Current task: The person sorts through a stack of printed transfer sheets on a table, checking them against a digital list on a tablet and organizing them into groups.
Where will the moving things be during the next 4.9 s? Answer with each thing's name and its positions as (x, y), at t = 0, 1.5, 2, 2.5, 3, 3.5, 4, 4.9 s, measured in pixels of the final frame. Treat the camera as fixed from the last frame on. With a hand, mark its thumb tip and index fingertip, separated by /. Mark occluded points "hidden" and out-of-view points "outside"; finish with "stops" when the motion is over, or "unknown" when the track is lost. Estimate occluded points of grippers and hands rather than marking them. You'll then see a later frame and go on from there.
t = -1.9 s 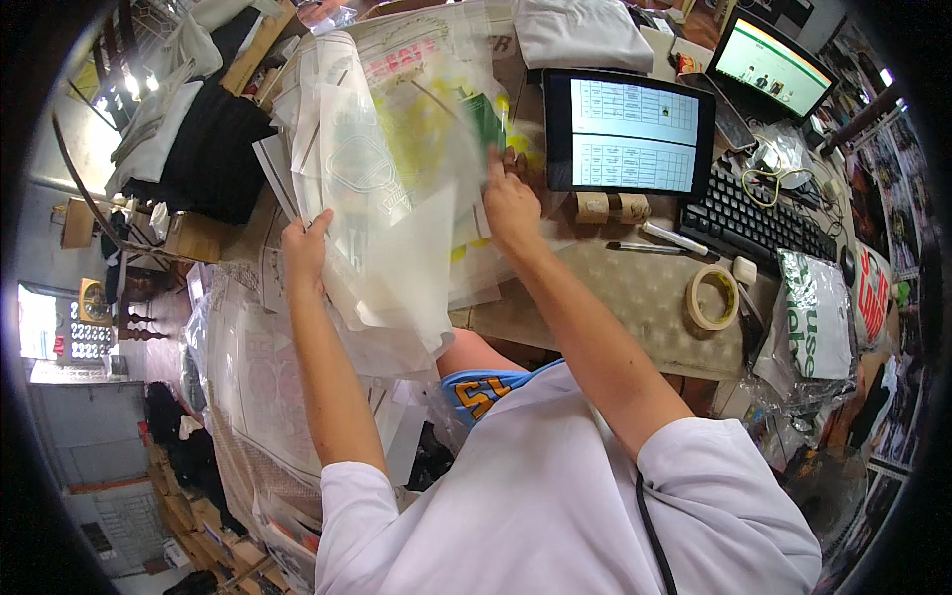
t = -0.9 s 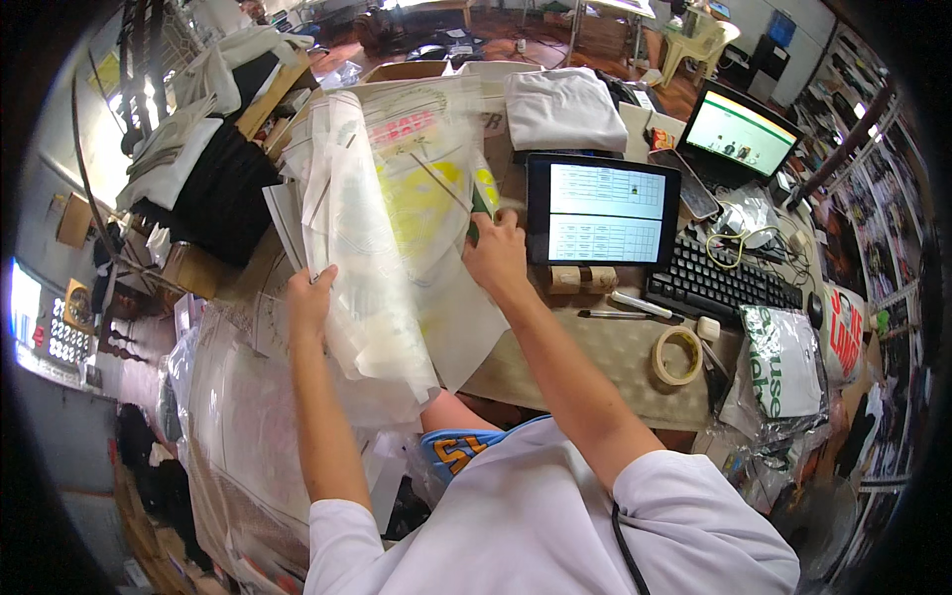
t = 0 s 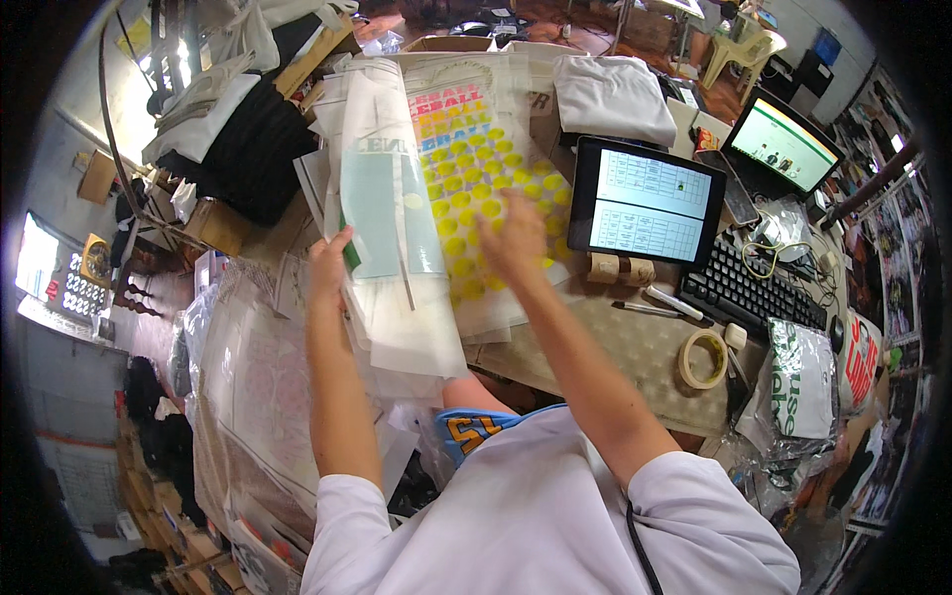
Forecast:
bunch of translucent transfer sheets: (390, 260) (399, 332) (394, 335) (393, 324) (391, 324) (389, 323) (387, 323) (386, 304)
green printed transfer sheet: (390, 213) hidden hidden (347, 191) (349, 196) (351, 200) (353, 205) (381, 222)
transfer sheet with rows of small yellow circles: (488, 208) (400, 230) (357, 234) (387, 227) (397, 222) (407, 216) (416, 210) (464, 219)
rainbow PICKLEBALL lettering sheet: (451, 122) (467, 149) (391, 157) (423, 160) (435, 145) (448, 130) (460, 117) (457, 129)
transfer sheet with yellow pickleballs: hidden (482, 245) (482, 245) (461, 159) (447, 195) (401, 186) hidden hidden
right hand: (481, 216)/(506, 190) (507, 230)/(530, 204) (416, 237)/(413, 220) (462, 231)/(471, 195) (491, 235)/(503, 204) (426, 235)/(430, 202) (474, 229)/(484, 199) (501, 224)/(514, 200)

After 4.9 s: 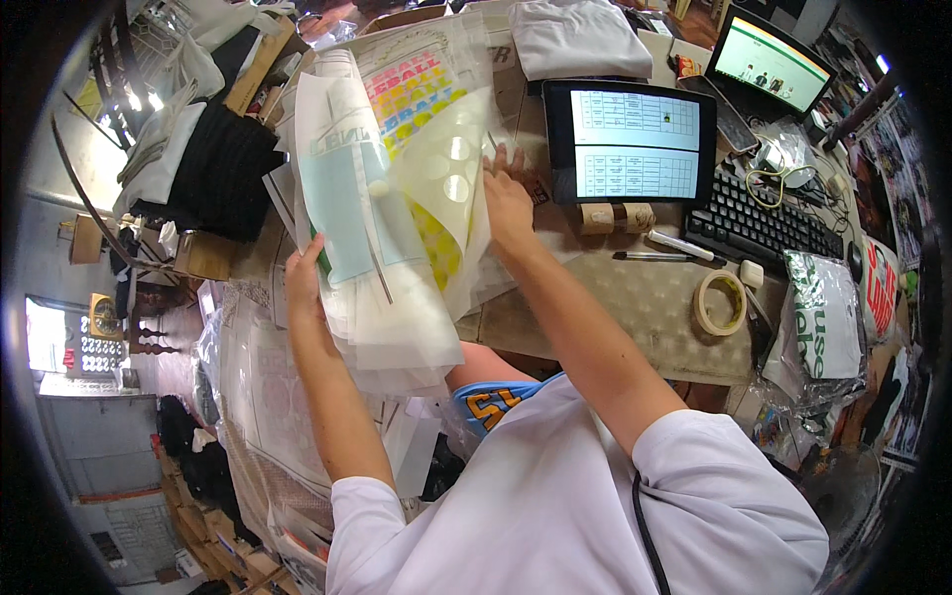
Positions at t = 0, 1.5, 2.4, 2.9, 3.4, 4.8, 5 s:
bunch of translucent transfer sheets: (379, 290) (384, 317) (381, 298) hidden hidden (400, 240) (416, 245)
transfer sheet with rows of small yellow circles: (443, 186) (307, 198) (425, 173) hidden hidden hidden hidden
rainbow PICKLEBALL lettering sheet: (412, 97) hidden (404, 86) (405, 80) (406, 74) hidden hidden
right hand: (481, 185)/(491, 156) (394, 192)/(397, 159) (460, 167)/(463, 145) (376, 184)/(376, 154) (452, 175)/(465, 156) (588, 285)/(577, 277) (589, 282)/(578, 275)

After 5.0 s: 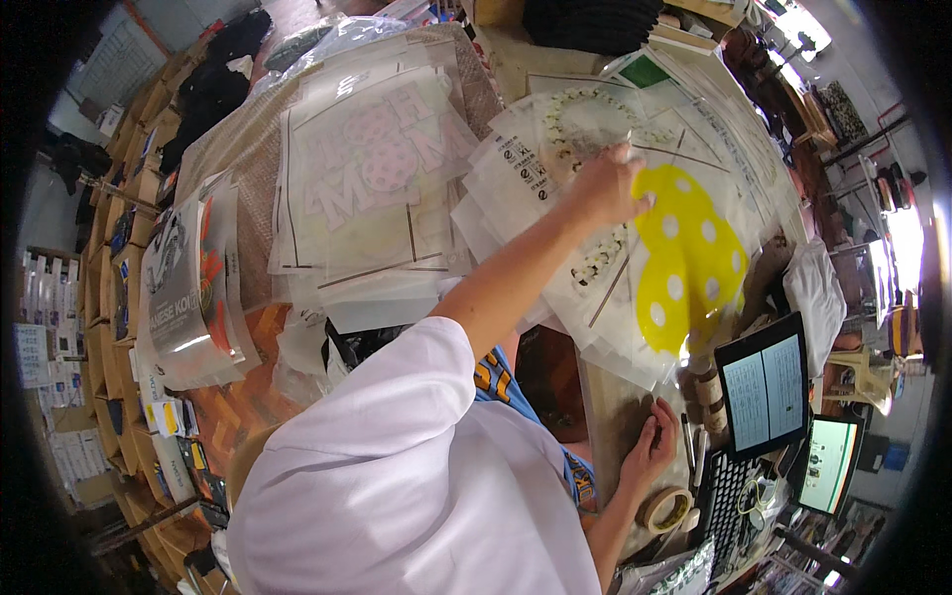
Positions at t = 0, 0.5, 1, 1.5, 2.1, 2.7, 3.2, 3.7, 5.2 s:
pink HOT MOM transfer sheet: (379, 161) (379, 161) (379, 161) (379, 161) (379, 161) (379, 161) (379, 161) (377, 195) (713, 369)
left hand: (642, 200)/(630, 156) (527, 158)/(505, 121) (517, 146)/(498, 112) (519, 145)/(498, 112) (479, 134)/(469, 128) (405, 193)/(384, 163) (387, 224)/(376, 208) (414, 213)/(398, 182) (652, 381)/(654, 366)
right hand: (653, 418)/(654, 406) (639, 397)/(644, 400) (647, 387)/(646, 394) (648, 384)/(644, 390) (648, 390)/(645, 396) (729, 444)/(752, 431) (746, 459)/(769, 444) (747, 457)/(767, 442) (740, 468)/(765, 458)

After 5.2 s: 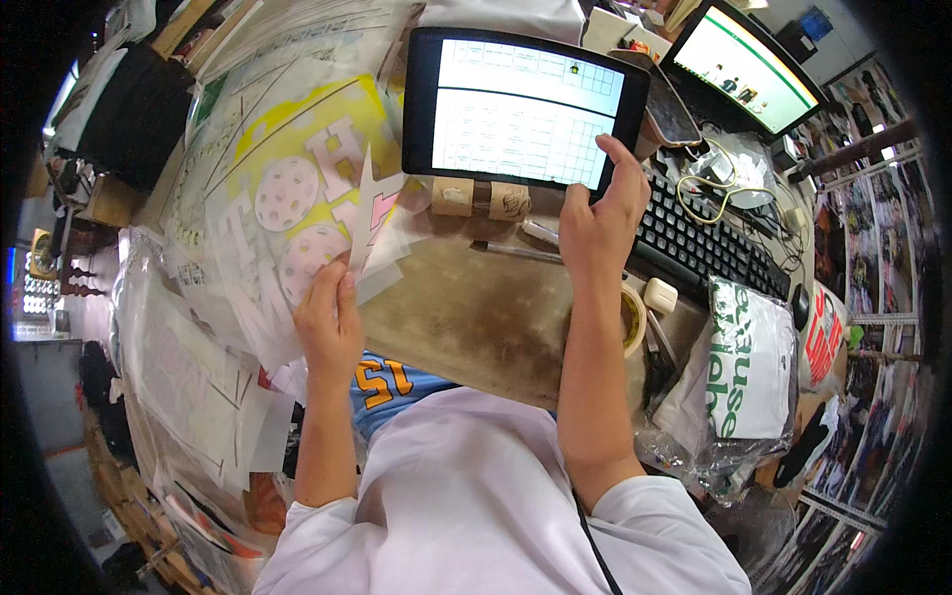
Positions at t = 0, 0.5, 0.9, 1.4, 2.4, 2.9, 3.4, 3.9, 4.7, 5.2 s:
yellow polka-dot heart sheet: (327, 126) (327, 126) (327, 126) (327, 126) (327, 126) (311, 160) (276, 166) (277, 165) (274, 162) (294, 141)
pink HOT MOM transfer sheet: (305, 216) (236, 189) (142, 117) (295, 152) (291, 129) (347, 103) (324, 128) (336, 137) (341, 128) (295, 142)
left hand: (343, 273)/(341, 258) (169, 282)/(166, 272) (98, 209)/(97, 191) (225, 221)/(212, 208) (324, 251)/(315, 212) (287, 219)/(262, 188) (265, 223)/(245, 186) (264, 221)/(249, 189) (262, 223)/(252, 191) (292, 230)/(296, 190)
right hand: (590, 189)/(603, 144) (559, 195)/(570, 146) (573, 185)/(583, 128) (624, 174)/(634, 135) (363, 213)/(370, 173) (397, 176)/(422, 135) (339, 207)/(371, 147) (331, 209)/(361, 149) (328, 210)/(359, 148) (305, 240)/(333, 173)

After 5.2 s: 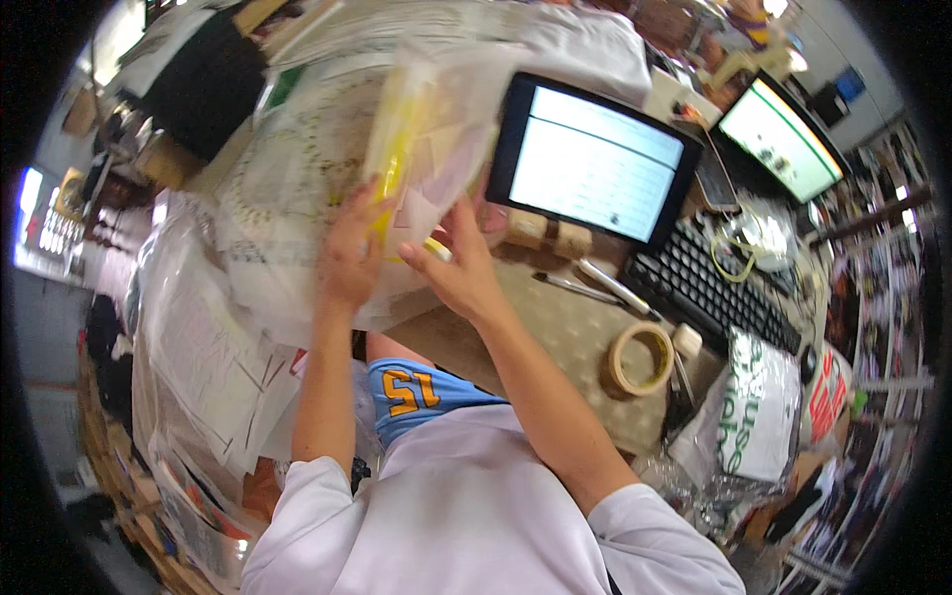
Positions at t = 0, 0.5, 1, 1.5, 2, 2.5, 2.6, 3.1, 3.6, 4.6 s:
yellow polka-dot heart sheet: (399, 149) (427, 155) (383, 170) (495, 106) (503, 120) (494, 119) (493, 117) (436, 194) (419, 108) hidden
pink HOT MOM transfer sheet: (454, 156) (469, 188) (461, 140) (525, 72) (541, 90) (542, 77) (544, 71) (477, 174) (453, 151) (465, 139)
translucent sheet with white lettering: hidden hidden hidden (301, 210) (333, 208) (334, 199) (330, 166) (402, 141) hidden hidden
floral crossed paddles sheet: (312, 156) (312, 156) (312, 156) (312, 156) (312, 156) (312, 156) (312, 156) (288, 176) (336, 138) (436, 81)
sheet of black size labels: (241, 255) (241, 255) (241, 255) (241, 255) (241, 255) (241, 255) (241, 255) (241, 255) (241, 255) (287, 207)
left hand: (374, 233)/(388, 195) (361, 248)/(369, 196) (359, 243)/(344, 204) (411, 249)/(414, 203) (303, 245)/(272, 228) (317, 241)/(302, 202) (340, 230)/(331, 180) (313, 234)/(270, 222) (333, 215)/(319, 172) (304, 244)/(280, 229)
right hand: (399, 245)/(432, 188) (456, 222)/(458, 214) (457, 217)/(473, 196) (475, 210)/(481, 197) (493, 207)/(498, 190) (461, 215)/(473, 206) (455, 213)/(467, 205) (413, 196)/(426, 177) (413, 180)/(431, 164) (466, 146)/(493, 126)

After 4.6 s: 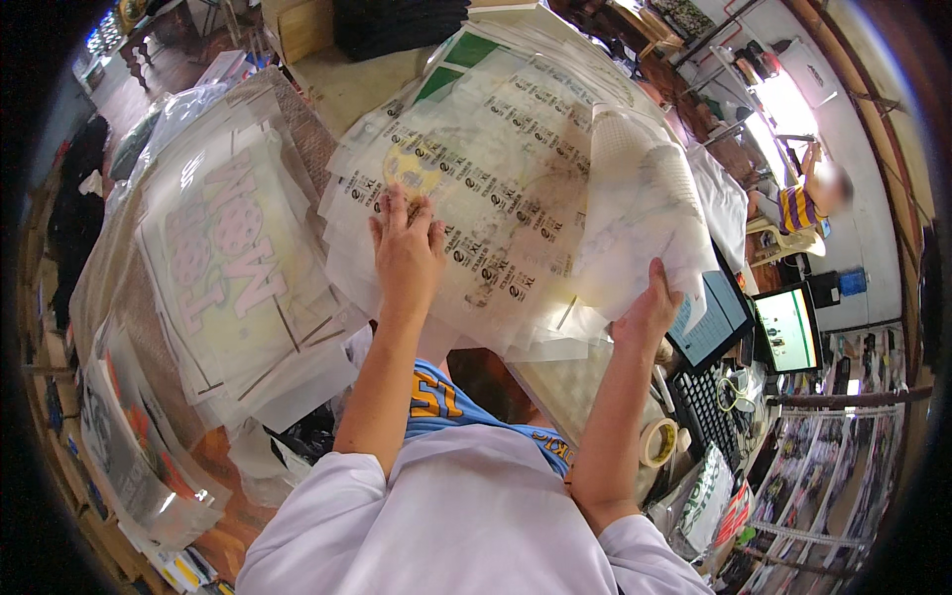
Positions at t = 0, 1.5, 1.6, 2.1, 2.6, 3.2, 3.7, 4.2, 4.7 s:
sheet of black size labels: (476, 193) (557, 188) (562, 187) (597, 210) (607, 227) (628, 235) (623, 228) (651, 224) (577, 221)
second floral print transfer sheet: hidden (502, 165) (499, 165) (518, 170) (550, 162) (565, 161) (521, 176) (582, 149) (521, 160)
black outline drawing sheet: hidden hidden hidden (439, 183) (439, 183) (439, 183) (439, 183) (439, 183) (442, 211)
left hand: (439, 227)/(418, 194) (586, 269)/(600, 223) (591, 279)/(607, 234) (515, 256)/(499, 207) (539, 258)/(551, 232) (545, 273)/(552, 235) (473, 240)/(463, 201) (590, 288)/(609, 231) (419, 215)/(397, 180)
right hand: (654, 257)/(665, 247) (612, 272)/(583, 247) (620, 277)/(589, 248) (628, 275)/(634, 254) (661, 288)/(674, 272) (661, 292)/(668, 275) (660, 292)/(668, 274) (642, 294)/(642, 275) (579, 279)/(594, 261)

